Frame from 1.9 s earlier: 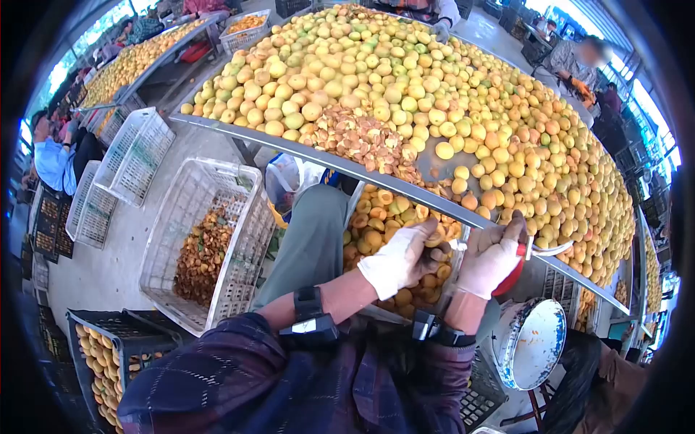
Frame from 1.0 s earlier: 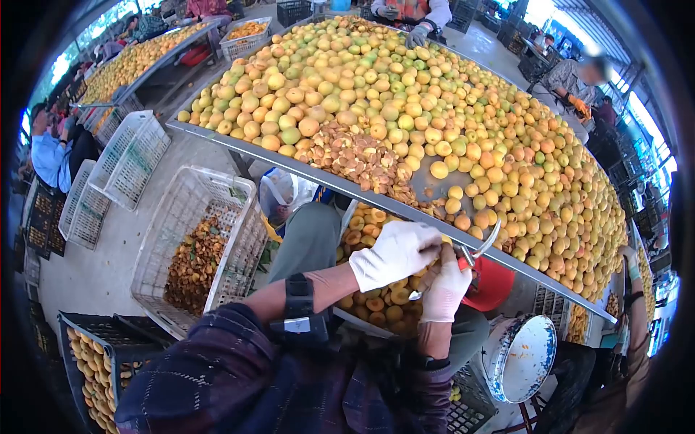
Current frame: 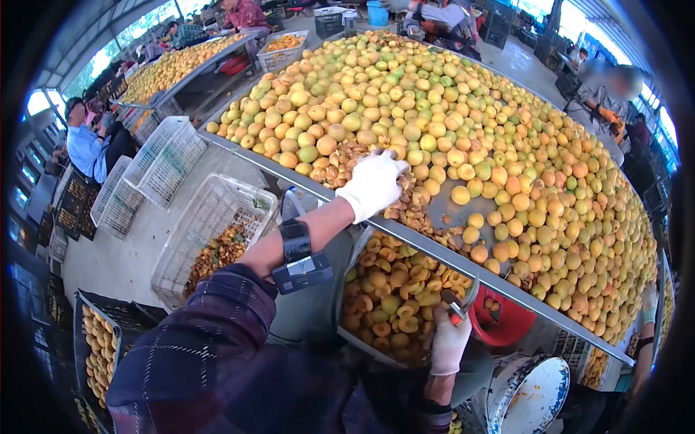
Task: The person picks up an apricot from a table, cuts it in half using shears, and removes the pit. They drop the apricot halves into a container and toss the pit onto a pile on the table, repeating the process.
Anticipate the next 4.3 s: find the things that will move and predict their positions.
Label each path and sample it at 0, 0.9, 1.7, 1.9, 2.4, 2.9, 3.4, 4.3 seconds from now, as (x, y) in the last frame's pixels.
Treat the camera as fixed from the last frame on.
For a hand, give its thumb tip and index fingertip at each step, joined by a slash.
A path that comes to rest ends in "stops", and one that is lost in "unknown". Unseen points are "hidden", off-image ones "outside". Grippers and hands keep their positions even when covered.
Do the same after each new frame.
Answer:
red-handled curved pitting knife: (457, 315) (453, 314) (488, 325) (486, 339) (479, 352) (472, 344) (462, 356) (453, 346)
orange apricot: hidden hidden (462, 296) (470, 306) (456, 312) (453, 325) stops
left hand: (399, 184)/(405, 168) (429, 179)/(430, 157) (445, 318)/(483, 284) (446, 319)/(467, 291) (443, 335)/(462, 289) (459, 331)/(455, 330) (445, 315)/(469, 311) (432, 314)/(463, 318)
right hand: (442, 304)/(446, 294) (438, 305)/(440, 298) (458, 317)/(462, 287) (452, 318)/(481, 291) (458, 338)/(474, 310) (443, 340)/(470, 306) (438, 338)/(476, 318) (437, 349)/(449, 342)

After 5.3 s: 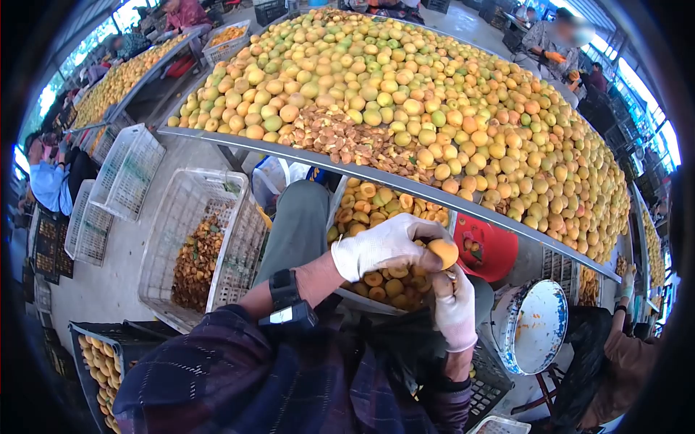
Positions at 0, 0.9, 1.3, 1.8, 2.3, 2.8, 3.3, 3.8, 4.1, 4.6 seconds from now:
red-handled curved pitting knife: (452, 277) (516, 268) (508, 251) (491, 252) (450, 254) (502, 266) (494, 257) (487, 250) (506, 244) (439, 247)
orange apricot: (442, 253) (434, 256) (434, 264) (416, 244) (417, 249) (426, 253) (421, 248) (422, 249) (416, 234) (421, 235)
left hand: (438, 272)/(449, 245) (432, 239)/(448, 250) (433, 243)/(445, 254) (398, 202)/(427, 224) (414, 235)/(423, 232) (424, 247)/(431, 246) (417, 236)/(424, 243) (418, 237)/(427, 240) (416, 229)/(422, 230) (416, 238)/(415, 238)
right hand: (435, 273)/(434, 272) (539, 257)/(508, 236) (527, 241)/(495, 220) (488, 228)/(467, 223) (428, 242)/(427, 240) (493, 229)/(488, 231) (497, 228)/(480, 251) (484, 223)/(473, 228) (504, 213)/(490, 234) (425, 238)/(436, 227)

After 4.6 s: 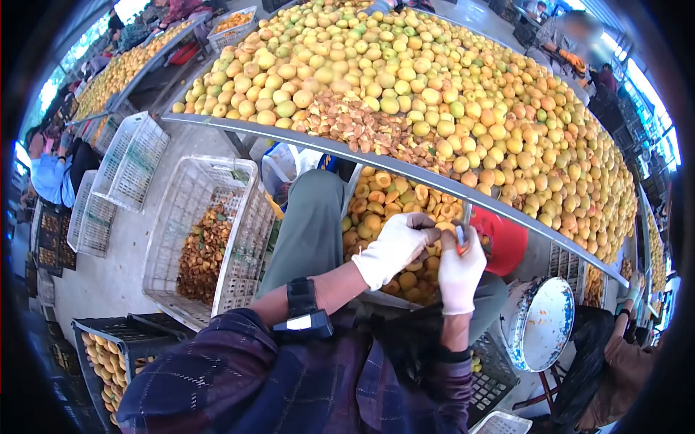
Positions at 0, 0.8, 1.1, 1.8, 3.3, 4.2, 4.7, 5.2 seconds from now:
red-handled curved pitting knife: (462, 243) (442, 258) (434, 258) (416, 266) (484, 249) (470, 272) stops
yellow apricot: hidden hidden hidden hidden (457, 200) (471, 237) (468, 235) (469, 249)
left hand: (440, 234)/(437, 233) (428, 133)/(426, 120) (416, 104)/(409, 97) (524, 248)/(529, 239) (453, 200)/(474, 200) (467, 248)/(480, 216) (466, 258)/(479, 225) (457, 244)/(478, 244)
right hand: (448, 233)/(458, 222) (426, 254)/(429, 247) (419, 255)/(423, 248) (401, 262)/(408, 257) (501, 228)/(462, 223) (459, 272)/(464, 255) (467, 282)/(463, 263) (459, 273)/(466, 260)

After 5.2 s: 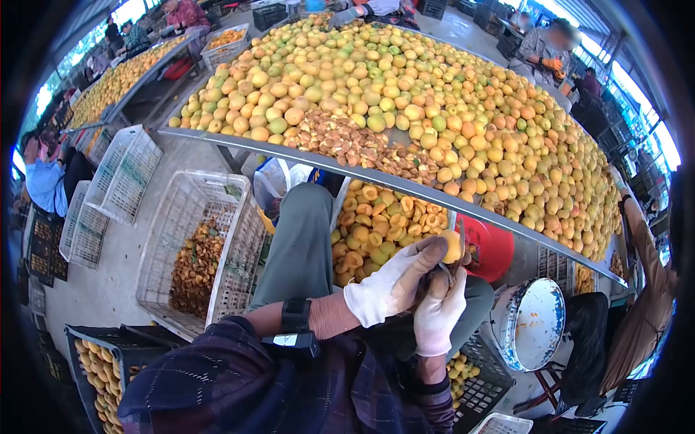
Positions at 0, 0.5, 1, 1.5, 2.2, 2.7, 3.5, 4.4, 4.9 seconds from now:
red-handled curved pitting knife: (454, 272) (454, 279) (448, 284) (460, 284) (510, 252) (496, 249) (491, 234) (482, 243) (449, 251)
yellow apricot: (450, 246) (450, 254) (450, 258) (436, 263) (433, 269) (424, 260) (416, 229) (412, 235) (427, 244)
left hand: (438, 240)/(459, 242) (447, 261)/(459, 250) (451, 269)/(462, 252) (428, 278)/(453, 259) (431, 244)/(446, 257) (428, 240)/(435, 242) (411, 212)/(423, 230) (414, 244)/(425, 230) (424, 245)/(422, 240)
right hand: (443, 271)/(449, 259) (448, 275)/(441, 262) (451, 277)/(430, 274) (442, 294)/(443, 292) (538, 251)/(509, 216) (495, 224)/(477, 215) (488, 206)/(476, 202) (468, 230)/(458, 224) (435, 242)/(444, 237)

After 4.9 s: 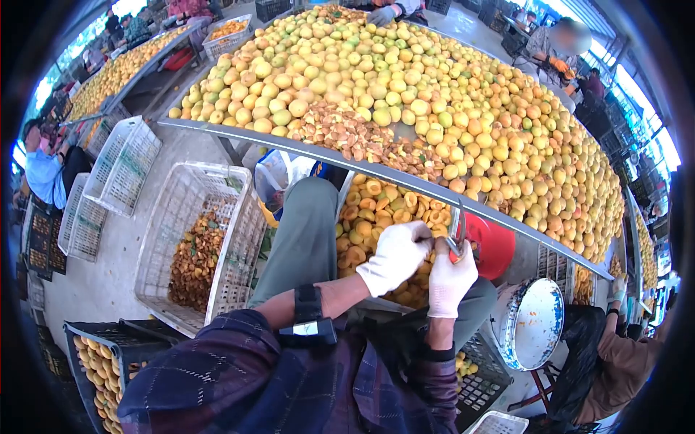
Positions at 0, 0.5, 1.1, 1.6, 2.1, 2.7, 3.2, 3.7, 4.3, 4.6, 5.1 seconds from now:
red-handled curved pitting knife: (455, 250) (453, 263) (495, 246) (469, 261) (460, 262) (453, 267) (458, 276) (458, 283) (511, 284) (526, 266) (519, 256)
yellow apricot: hidden hidden (469, 205) (451, 218) (454, 234) (451, 245) (458, 253) (455, 261) (450, 260) (442, 272) (440, 262)
left hand: (431, 243)/(429, 238) (438, 164)/(441, 146) (456, 217)/(480, 194) (443, 222)/(457, 208) (444, 231)/(456, 228) (444, 243)/(457, 238) (457, 262)/(464, 247) (451, 264)/(461, 254) (450, 261)/(460, 260) (443, 251)/(454, 267) (437, 240)/(450, 257)
right hand: (442, 240)/(450, 236) (439, 255)/(436, 256) (481, 234)/(473, 231) (471, 245)/(451, 233) (449, 261)/(454, 252) (440, 273)/(437, 266) (455, 270)/(442, 274) (450, 281)/(437, 285) (530, 275)/(500, 264) (555, 263)/(529, 233) (546, 253)/(518, 224)

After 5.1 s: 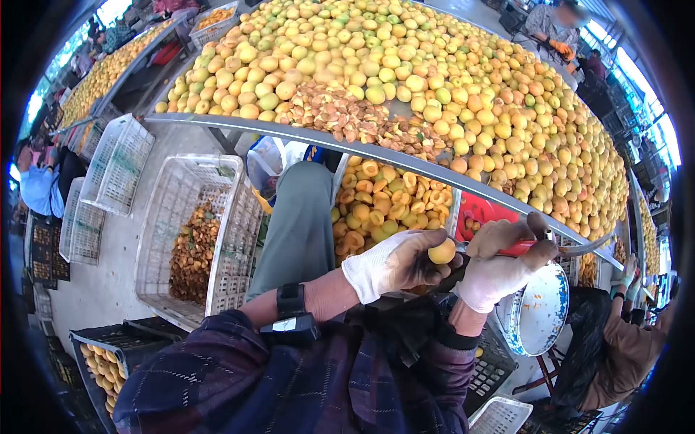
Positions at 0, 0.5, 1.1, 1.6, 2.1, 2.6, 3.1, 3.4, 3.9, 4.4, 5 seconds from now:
red-handled curved pitting knife: (528, 247) (518, 235) (506, 253) (521, 247) (501, 262) (506, 250) (519, 253) (520, 260) (508, 258) (486, 257) (498, 229)
yellow apricot: (441, 251) (441, 248) (427, 250) (435, 248) (435, 252) (427, 251) (433, 245) (433, 245) (437, 263) (429, 237) (413, 219)
left hand: (437, 226)/(452, 245) (442, 228)/(453, 237) (430, 239)/(438, 234) (440, 228)/(452, 232) (435, 228)/(447, 235) (433, 235)/(440, 238) (445, 231)/(446, 238) (431, 227)/(441, 242) (437, 247)/(442, 254) (435, 235)/(432, 233) (410, 204)/(422, 214)
right hand: (557, 246)/(526, 211) (546, 233)/(523, 205) (508, 228)/(486, 212) (521, 213)/(504, 205) (496, 226)/(502, 216) (502, 218)/(483, 213) (524, 224)/(506, 213) (524, 226)/(503, 215) (509, 232)/(491, 227) (484, 226)/(477, 222) (489, 198)/(477, 198)

